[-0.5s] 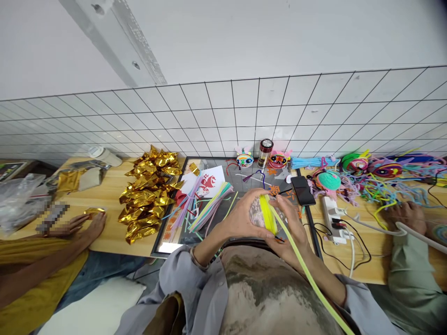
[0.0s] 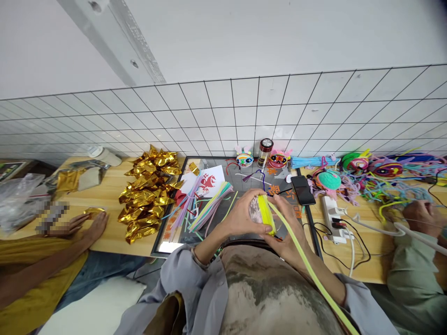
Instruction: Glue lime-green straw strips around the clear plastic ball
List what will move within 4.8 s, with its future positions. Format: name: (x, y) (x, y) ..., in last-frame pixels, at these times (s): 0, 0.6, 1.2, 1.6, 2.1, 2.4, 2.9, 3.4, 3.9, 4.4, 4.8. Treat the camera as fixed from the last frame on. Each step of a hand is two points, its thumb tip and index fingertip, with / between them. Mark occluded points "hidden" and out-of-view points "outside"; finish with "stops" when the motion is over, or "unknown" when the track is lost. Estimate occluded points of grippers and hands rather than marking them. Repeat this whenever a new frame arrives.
clear plastic ball with yellow band: (264, 213) (263, 213) (253, 201) (258, 199) (258, 198) (254, 196) (260, 189) (264, 201) (264, 206) stops
long lime-green straw strip: (305, 232) (306, 203) (220, 157) (249, 170) (254, 173) (271, 186) (302, 176) (323, 203) (334, 199) (337, 203) (330, 220)
yellow hot glue gun: hidden hidden (269, 226) (271, 225) (272, 224) (282, 217) (312, 186) (304, 184) (302, 185) (302, 188) (305, 188)
left hand: (273, 231)/(267, 195) (267, 223)/(262, 197) (251, 205)/(251, 185) (254, 204)/(256, 181) (255, 204)/(256, 183) (251, 201)/(253, 180) (257, 195)/(258, 175) (263, 208)/(265, 184) (264, 215)/(265, 188) stops

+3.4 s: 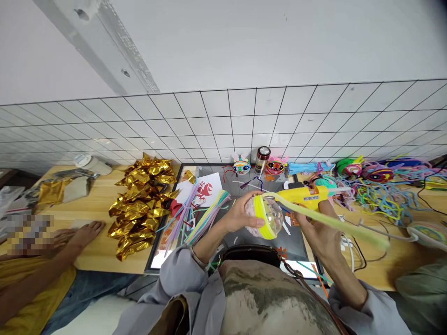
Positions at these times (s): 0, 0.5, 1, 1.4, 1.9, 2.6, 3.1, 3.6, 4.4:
long lime-green straw strip: (325, 219) (335, 215) (339, 220) (333, 238) (328, 230) (315, 247) (305, 240) (313, 247) (319, 226)
left hand: (265, 225)/(264, 196) (266, 233)/(265, 200) (266, 233)/(265, 202) (267, 236)/(266, 203) (266, 233)/(265, 201) (266, 232)/(265, 201) (264, 232)/(264, 200) stops
right hand: (297, 205)/(307, 211) (296, 206)/(307, 213) (299, 211)/(313, 220) (298, 211)/(317, 224) (297, 210)/(317, 222) (296, 208)/(313, 219) (299, 210)/(317, 223) (298, 211)/(313, 221) (296, 213)/(313, 225)

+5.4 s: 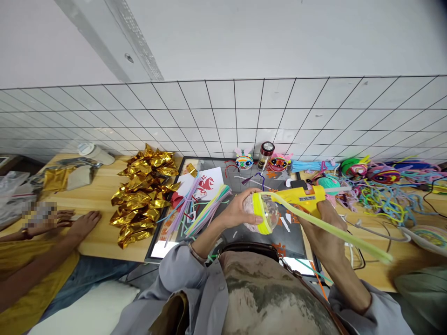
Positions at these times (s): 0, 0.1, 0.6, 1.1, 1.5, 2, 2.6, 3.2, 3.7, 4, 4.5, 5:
long lime-green straw strip: (328, 228) (327, 234) (329, 238) (332, 250) (333, 242) (326, 248) (327, 243) (332, 246) (337, 252) (326, 260) (316, 252) (311, 225)
yellow hot glue gun: (304, 197) (303, 198) (303, 199) (304, 200) (306, 201) (304, 201) (306, 203) (309, 206) (318, 210) (315, 204) (292, 205) (270, 230)
right hand: (300, 207)/(314, 220) (300, 206)/(315, 221) (302, 208)/(310, 218) (302, 207)/(307, 216) (304, 210)/(310, 220) (301, 208)/(309, 219) (304, 211)/(307, 218) (306, 211)/(310, 221) (309, 214)/(315, 225) (303, 211)/(317, 226) (289, 212)/(285, 217) (262, 226)/(265, 223)

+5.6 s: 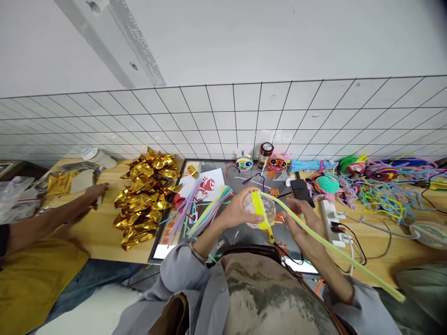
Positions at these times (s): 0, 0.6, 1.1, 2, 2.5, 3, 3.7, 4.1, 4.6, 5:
long lime-green straw strip: (327, 244) (341, 258) (330, 268) (314, 269) (321, 271) (293, 269) stops
left hand: (266, 222)/(260, 193) (267, 227)/(263, 195) (268, 231)/(264, 196) (269, 230)/(265, 198) (267, 230)/(265, 199) (264, 223)/(262, 196) (265, 233)/(265, 196) (270, 230)/(267, 192) (270, 233)/(270, 197) (275, 241)/(273, 195)
right hand: (281, 213)/(282, 203) (282, 207)/(274, 207) (279, 212)/(270, 210) (280, 214)/(269, 211) (275, 215)/(267, 210) (259, 242)/(263, 206) (267, 229)/(267, 206) (268, 227)/(267, 204) stops

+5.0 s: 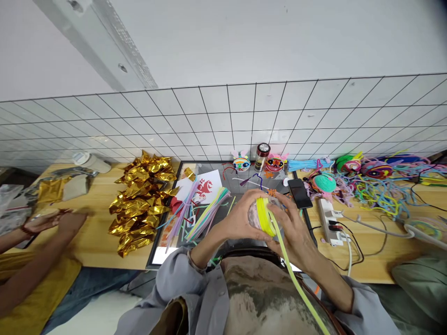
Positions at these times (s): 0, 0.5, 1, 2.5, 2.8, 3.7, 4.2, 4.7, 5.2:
clear plastic ball with yellow band: (264, 216) (260, 213) (260, 212) (259, 209) (260, 211) (264, 218) (265, 217) (264, 217) (260, 208)
long lime-green straw strip: (291, 272) (282, 268) (281, 267) (271, 214) (296, 223) (309, 247) (321, 245) (322, 253) (297, 246)
left hand: (274, 245)/(270, 198) (266, 238)/(264, 197) (265, 236)/(262, 196) (261, 217)/(256, 193) (268, 220)/(260, 194) (273, 231)/(263, 199) (275, 232)/(266, 199) (274, 231)/(265, 198) (267, 224)/(264, 196)
right hand: (267, 230)/(267, 206) (264, 226)/(260, 204) (263, 225)/(259, 203) (290, 211)/(293, 210) (282, 210)/(271, 204) (276, 211)/(273, 213) (275, 208)/(267, 207) (277, 209)/(276, 214) (281, 215)/(278, 215)

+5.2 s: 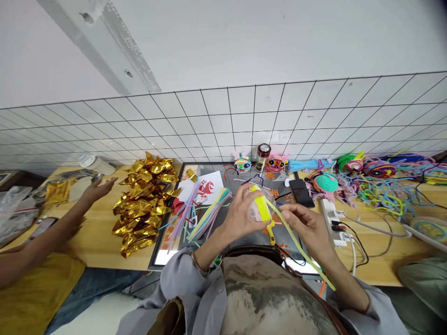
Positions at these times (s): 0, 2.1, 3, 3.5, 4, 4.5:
clear plastic ball with yellow band: (261, 207) (252, 204) (263, 212) stops
long lime-green straw strip: (298, 244) (247, 183) (288, 214) (297, 218) stops
yellow hot glue gun: (271, 234) (294, 206) (301, 190) (302, 190) (302, 191) (304, 194)
left hand: (267, 223)/(265, 195) (252, 205)/(246, 188) (268, 221)/(263, 193) stops
right hand: (281, 212)/(279, 214) (288, 208)/(289, 215) (295, 197)/(303, 201) (299, 198)/(311, 207) (297, 198)/(308, 206) (302, 202)/(311, 209)

